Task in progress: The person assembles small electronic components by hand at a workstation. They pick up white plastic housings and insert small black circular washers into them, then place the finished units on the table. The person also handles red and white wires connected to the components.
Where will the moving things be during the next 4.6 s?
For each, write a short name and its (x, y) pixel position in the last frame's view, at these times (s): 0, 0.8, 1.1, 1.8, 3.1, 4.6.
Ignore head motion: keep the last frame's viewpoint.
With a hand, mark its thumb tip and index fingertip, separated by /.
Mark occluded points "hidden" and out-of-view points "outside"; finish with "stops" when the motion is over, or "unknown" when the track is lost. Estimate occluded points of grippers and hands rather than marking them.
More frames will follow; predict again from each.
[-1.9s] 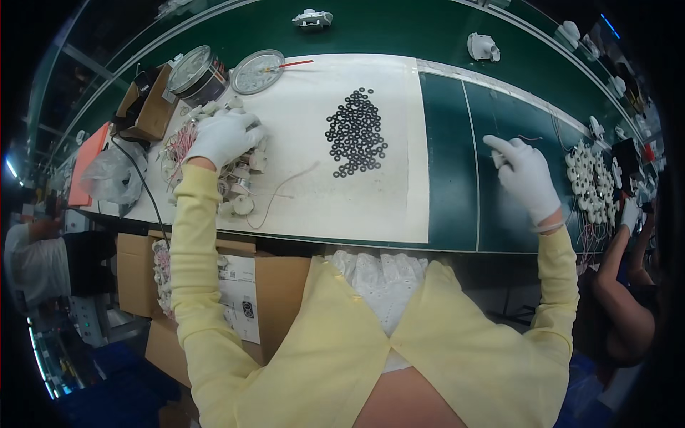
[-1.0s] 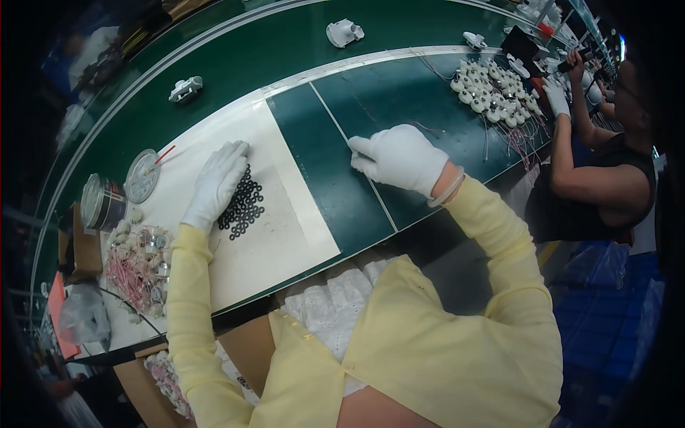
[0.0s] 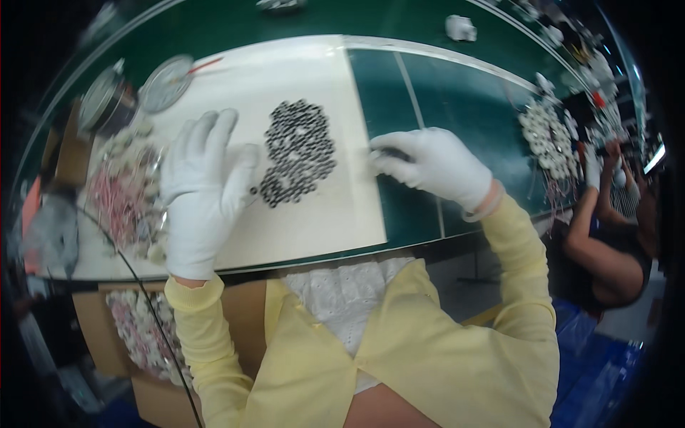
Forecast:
white geared motor with wires: (375, 160) (358, 161) (356, 163) (359, 158) (366, 168) (405, 81)
white geared motor with wires: hidden hidden (182, 206) hidden hidden (249, 245)
left hand: (245, 154)/(229, 117) (189, 201)/(180, 180) (197, 212)/(193, 188) (210, 210)/(203, 183) (211, 208)/(204, 182) (298, 294)/(279, 252)
right hand: (381, 164)/(378, 143) (357, 167)/(345, 147) (359, 168)/(340, 151) (367, 167)/(344, 144) (370, 172)/(362, 157) (276, 284)/(266, 213)

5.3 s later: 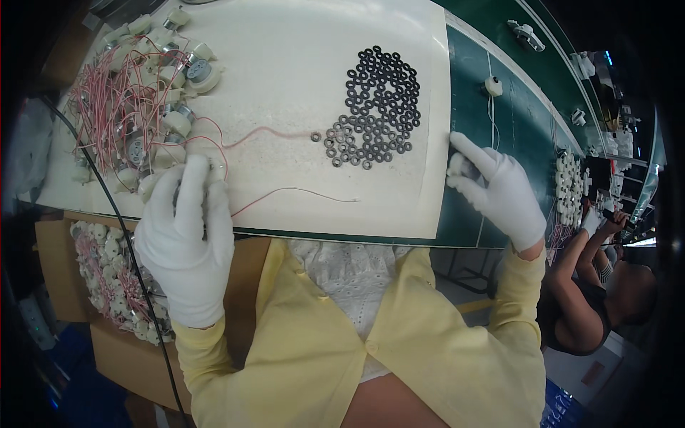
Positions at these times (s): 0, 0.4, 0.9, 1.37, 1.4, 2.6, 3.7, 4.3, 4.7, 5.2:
white geared motor with wires: (460, 166) (441, 158) (426, 155) (425, 172) (425, 172) (499, 101) stops
white geared motor with wires: (210, 171) (224, 174) (240, 178) (250, 180) (250, 180) (137, 218) (292, 134) (299, 144) (297, 180) (290, 177)
left hand: (214, 187)/(205, 156) (260, 177)/(262, 137) (254, 180)/(244, 133) (258, 184)/(250, 157) (259, 183)/(250, 158) (152, 235)/(123, 186) (276, 134)/(289, 105) (280, 150)/(295, 116) (278, 185)/(284, 158) (284, 187)/(282, 159)
right hand: (453, 182)/(453, 145) (441, 160)/(434, 139) (417, 161)/(423, 139) (416, 183)/(433, 167) (415, 183)/(434, 168) (536, 160)/(547, 138) (405, 228)/(413, 200) (408, 232)/(414, 207) (407, 231)/(414, 207) (411, 231)/(421, 201)

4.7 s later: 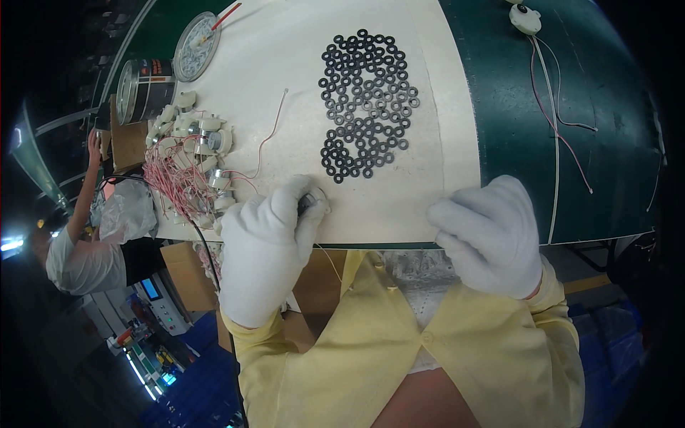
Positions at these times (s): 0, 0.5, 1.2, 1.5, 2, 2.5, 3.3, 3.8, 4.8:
white geared motor with wires: (312, 203) (310, 200) (505, 159) (587, 70) stops
white geared motor with wires: (218, 140) (218, 140) (239, 157) (249, 165) (270, 182) (252, 247) (299, 207) (309, 180) (303, 201)
left hand: (309, 206)/(302, 184) (317, 204)/(305, 183) (218, 139)/(204, 121) (227, 136)/(213, 131) (272, 175)/(257, 154) (216, 231)/(222, 197) (305, 195)/(277, 197) (306, 174)/(305, 160) (304, 194)/(296, 181)
right hand: (444, 235)/(432, 213) (444, 236)/(433, 207) (496, 171)/(500, 130) (588, 114)/(606, 74) (435, 225)/(427, 181) (435, 224)/(429, 184) (430, 227)/(424, 190) (426, 230)/(427, 212) (427, 235)/(419, 217)

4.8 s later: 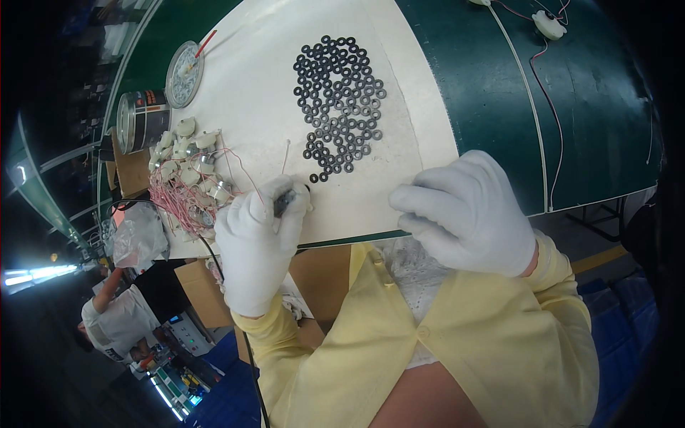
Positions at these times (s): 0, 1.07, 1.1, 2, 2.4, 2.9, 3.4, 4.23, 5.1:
white geared motor with wires: (548, 25) (548, 25) (548, 25) (548, 25) (548, 25) (531, 5) outside stops
white geared motor with wires: (289, 200) (332, 264) (334, 264) outside stops
white geared motor with wires: hidden (198, 150) (198, 150) (216, 138) (226, 134) (139, 182) (189, 316) (213, 269) (277, 209)
left hand: (296, 197)/(287, 185) (310, 261)/(311, 226) (318, 264)/(316, 228) (219, 128)/(208, 138) (235, 133)/(220, 130) (157, 168)/(137, 157) (210, 282)/(186, 261) (233, 236)/(209, 223) (284, 206)/(272, 182)
right hand: (417, 220)/(402, 201) (329, 287)/(299, 224) (328, 286)/(300, 224) (519, 87)/(525, 52) (515, 79)/(523, 41) (539, 23)/outside outside (529, 143)/(519, 105) (426, 196)/(417, 157)

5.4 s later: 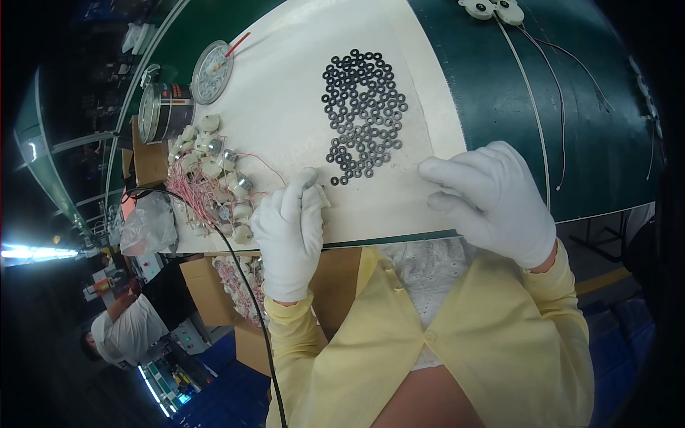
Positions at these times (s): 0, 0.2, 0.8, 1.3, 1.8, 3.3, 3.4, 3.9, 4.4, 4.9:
white geared motor with wires: (316, 198) (316, 200) (325, 189) (322, 202) (303, 209) outside outside hidden hidden hidden
white geared motor with wires: hidden hidden hidden hidden hidden (227, 121) (226, 124) (217, 142) (257, 193) (290, 192)
left hand: (313, 196)/(310, 172) (311, 200)/(307, 174) (324, 191)/(320, 168) (320, 207)/(316, 187) (299, 211)/(290, 187) (230, 117)/(221, 120) (231, 123)/(221, 123) (220, 140)/(208, 130) (269, 196)/(260, 181) (309, 195)/(296, 181)
right hand: (434, 205)/(430, 172) (434, 213)/(430, 176) (426, 213)/(430, 181) (428, 209)/(433, 185) (406, 229)/(404, 184) outside outside (436, 2)/outside outside outside

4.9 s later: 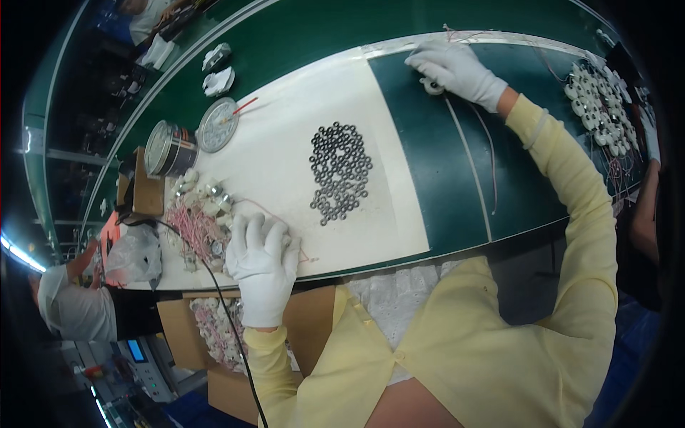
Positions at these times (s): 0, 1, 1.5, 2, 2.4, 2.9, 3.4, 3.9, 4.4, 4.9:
white geared motor with wires: (276, 235) (268, 225) (287, 216) (294, 213) (296, 220) (300, 222) (296, 231) (298, 231) (331, 270) (503, 190)
left hand: (292, 239)/(282, 226) (240, 206)/(266, 207) (279, 206)/(278, 197) (287, 208)/(285, 196) (292, 216)/(285, 205) (297, 219)/(290, 209) (301, 230)/(291, 221) (305, 230)/(294, 226) (311, 268)/(319, 249) (170, 233)/(161, 227)
right hand: (421, 64)/(413, 63) (449, 221)/(430, 219) (441, 228)/(427, 224) (440, 232)/(425, 225) (437, 233)/(425, 225) (435, 234)/(424, 225) (434, 237)/(423, 225) (436, 230)/(424, 223) (323, 293)/(307, 231) (496, 194)/(482, 172)

